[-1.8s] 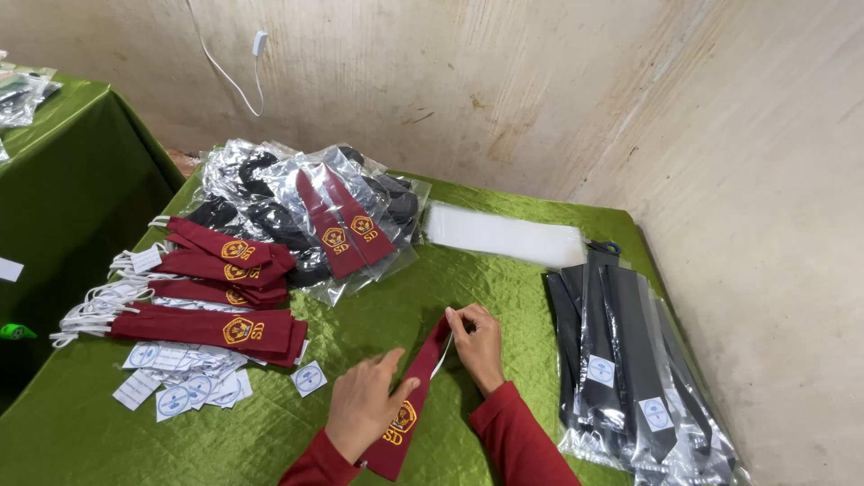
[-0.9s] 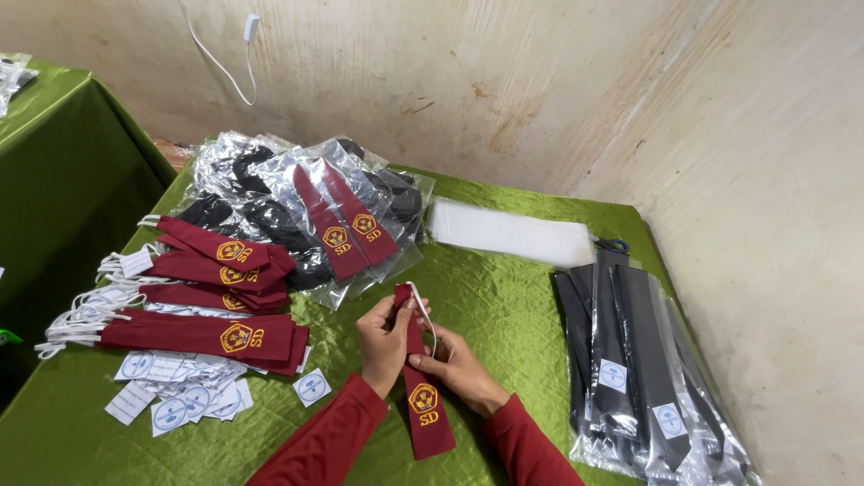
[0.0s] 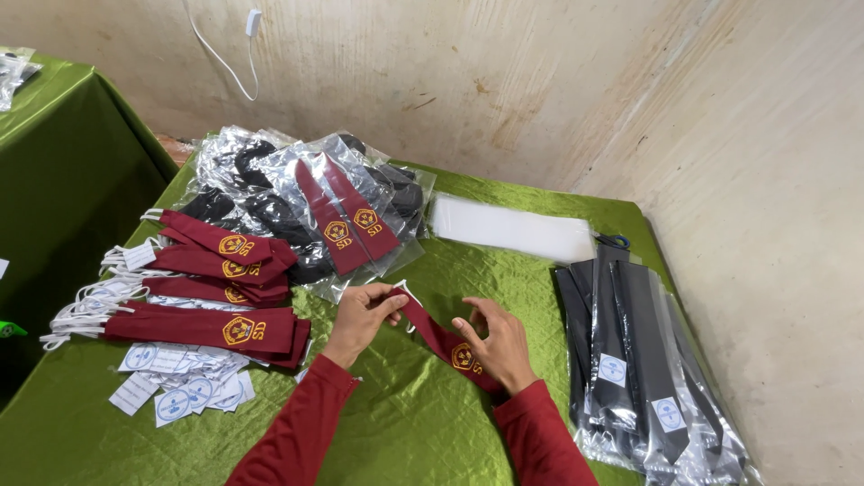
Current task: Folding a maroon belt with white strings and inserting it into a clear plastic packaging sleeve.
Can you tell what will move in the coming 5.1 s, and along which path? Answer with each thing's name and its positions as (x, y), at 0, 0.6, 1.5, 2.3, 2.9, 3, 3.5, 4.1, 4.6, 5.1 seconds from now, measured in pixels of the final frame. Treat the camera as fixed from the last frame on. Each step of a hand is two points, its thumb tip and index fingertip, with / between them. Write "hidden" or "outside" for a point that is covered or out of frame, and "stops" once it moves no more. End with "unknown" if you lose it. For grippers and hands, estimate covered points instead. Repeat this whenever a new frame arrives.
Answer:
maroon SD tie with white string: (447, 344) (454, 348) (434, 355) (434, 379) (435, 379) (434, 378) (436, 381) (436, 377) (444, 375) (448, 372)
left hand: (405, 298)/(405, 293) (446, 337)/(451, 339) (379, 283)/(380, 283) (441, 326)/(441, 312) (428, 328)/(432, 324) (431, 329)/(433, 325) (438, 335)/(440, 295) (454, 340)/(459, 339) (465, 357)/(472, 361) (462, 355)/(465, 339)
right hand: (457, 320)/(465, 302) (418, 352)/(421, 319) (433, 351)/(451, 375) (443, 321)/(438, 315) (435, 330)/(434, 308) (436, 329)/(434, 308) (437, 326)/(431, 333) (462, 313)/(460, 316) (482, 304)/(485, 301) (484, 303)/(490, 300)

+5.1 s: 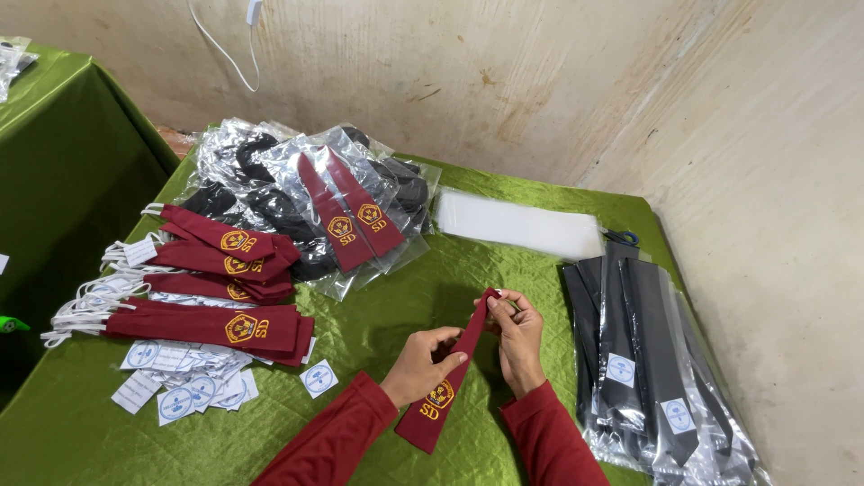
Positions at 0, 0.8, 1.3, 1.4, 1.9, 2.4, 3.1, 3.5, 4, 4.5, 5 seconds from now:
maroon SD tie with white string: (454, 371) (459, 371) (457, 374) (454, 375) (457, 374) (454, 386) (444, 386) (454, 377) (453, 386) stops
left hand: (468, 354)/(471, 338) (466, 361)/(461, 338) (460, 361)/(455, 332) (457, 364)/(455, 330) (462, 369)/(474, 339) (480, 397)/(473, 345) unknown
right hand: (491, 300)/(497, 297) (489, 298)/(497, 293) (483, 301)/(488, 293) (481, 303)/(487, 294) (478, 304)/(483, 294) (458, 331)/(451, 309) (451, 323)/(447, 292) (447, 319)/(471, 275) (454, 306)/(484, 278) (467, 305)/(474, 304) (464, 309)/(470, 301)

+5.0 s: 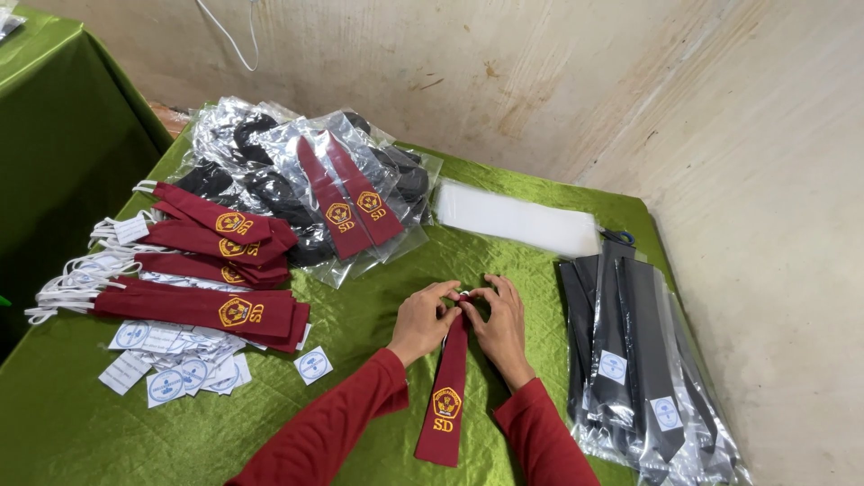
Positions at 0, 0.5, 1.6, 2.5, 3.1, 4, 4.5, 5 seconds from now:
left hand: (456, 312)/(459, 286) (462, 316)/(471, 285) (468, 323)/(474, 283) (469, 321)/(466, 309) (468, 306)/(462, 312) (464, 300)/(460, 295) (460, 297)/(453, 296) (462, 297)/(467, 299)
right hand: (463, 305)/(469, 296) (467, 299)/(471, 303) (473, 298)/(478, 322) (473, 299)/(477, 322) (472, 300)/(455, 299) (463, 301)/(453, 296) (470, 304)/(451, 314) (456, 303)/(449, 313)

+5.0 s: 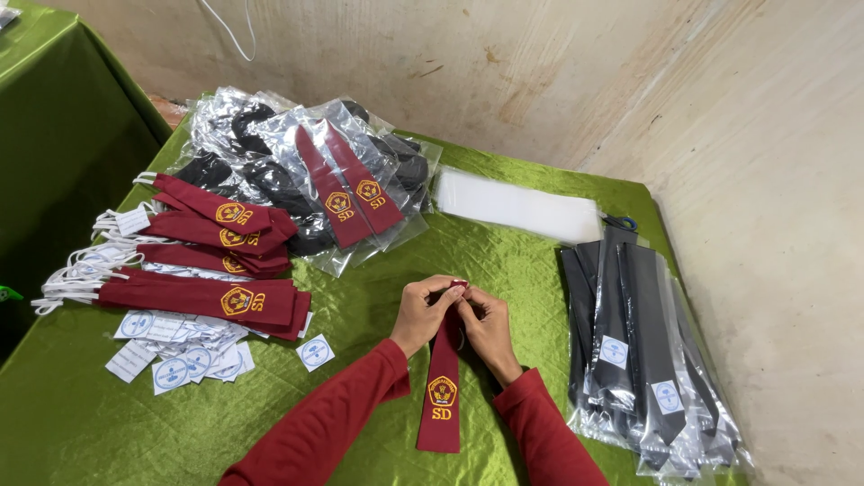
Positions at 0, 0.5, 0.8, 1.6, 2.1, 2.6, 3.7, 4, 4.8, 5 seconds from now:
maroon SD tie with white string: (443, 369) (440, 369) (441, 374) (445, 374) (432, 356) (460, 363) (446, 373) stops
left hand: (461, 285)/(466, 287) (461, 292)/(467, 301) (460, 298)/(467, 298) (475, 318)/(471, 332) (458, 329)/(458, 333) (471, 371)/(466, 379) (435, 365)/(425, 343) (458, 304)/(451, 276) (462, 358)/(450, 313) (457, 370)/(435, 379)
right hand: (455, 292)/(448, 302) (461, 289)/(456, 280) (462, 289)/(457, 281) (472, 283)/(463, 287) (482, 275)/(473, 283) (483, 276)/(473, 286) (468, 284)/(461, 289) (471, 281)/(461, 284) stops

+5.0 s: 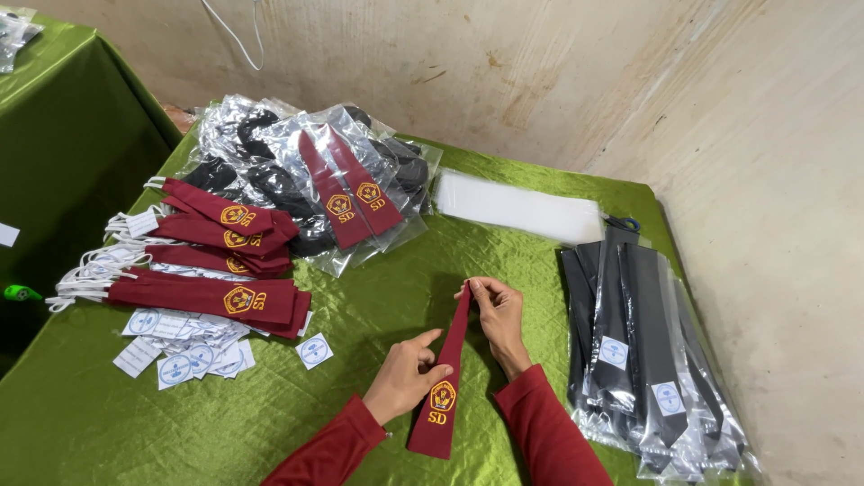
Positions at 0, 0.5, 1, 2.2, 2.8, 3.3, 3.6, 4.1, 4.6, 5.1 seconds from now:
left hand: (453, 368)/(431, 376) (438, 372)/(428, 339) (436, 376)/(427, 343) (444, 374)/(437, 342) (446, 377)/(434, 343) (439, 373)/(429, 346) (451, 413)/(459, 381) (461, 396)/(461, 370) (458, 316)/(459, 297) (458, 316)/(460, 296)
right hand: (472, 280)/(463, 285) (462, 283)/(459, 288) (457, 285)/(455, 293) (456, 286)/(456, 299) (456, 286)/(456, 299) (455, 287)/(455, 301) (455, 287)/(453, 293) (457, 286)/(459, 283) (462, 292)/(463, 289) (477, 276)/(475, 275)

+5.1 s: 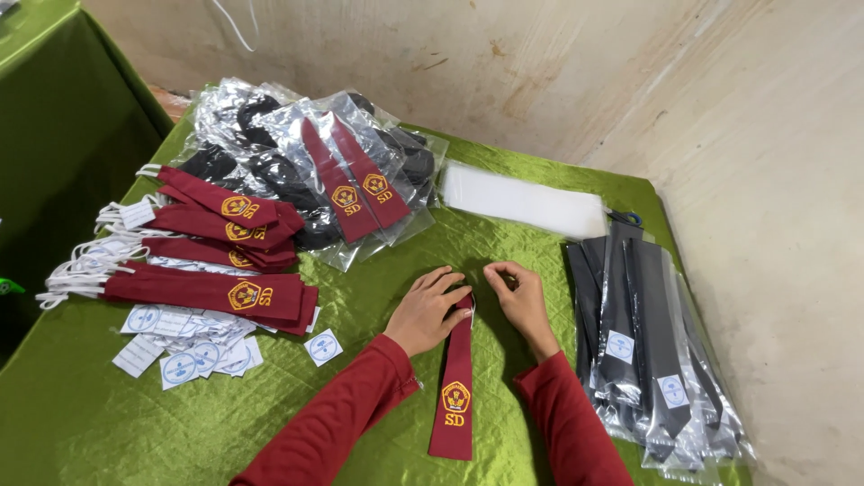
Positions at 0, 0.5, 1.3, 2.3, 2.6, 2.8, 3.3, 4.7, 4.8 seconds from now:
clear plastic sleeve: hidden (523, 199) (543, 147) (446, 214) (447, 214) (447, 214) (456, 215) (467, 225) (468, 226)
left hand: (467, 311)/(468, 290) (453, 282)/(458, 278) (452, 274)/(449, 257) (448, 273)/(444, 255) (448, 270)/(443, 255) (444, 264)/(437, 252) (444, 264)/(436, 254) (447, 282)/(444, 267) (447, 283)/(446, 269)
right hand: (485, 270)/(483, 269) (503, 227)/(504, 211) (565, 146)/(553, 147) (512, 245)/(517, 230) (481, 286)/(489, 275) (484, 289)/(490, 300) (467, 301)/(475, 305) (469, 300)/(478, 305) (475, 299)/(486, 299)

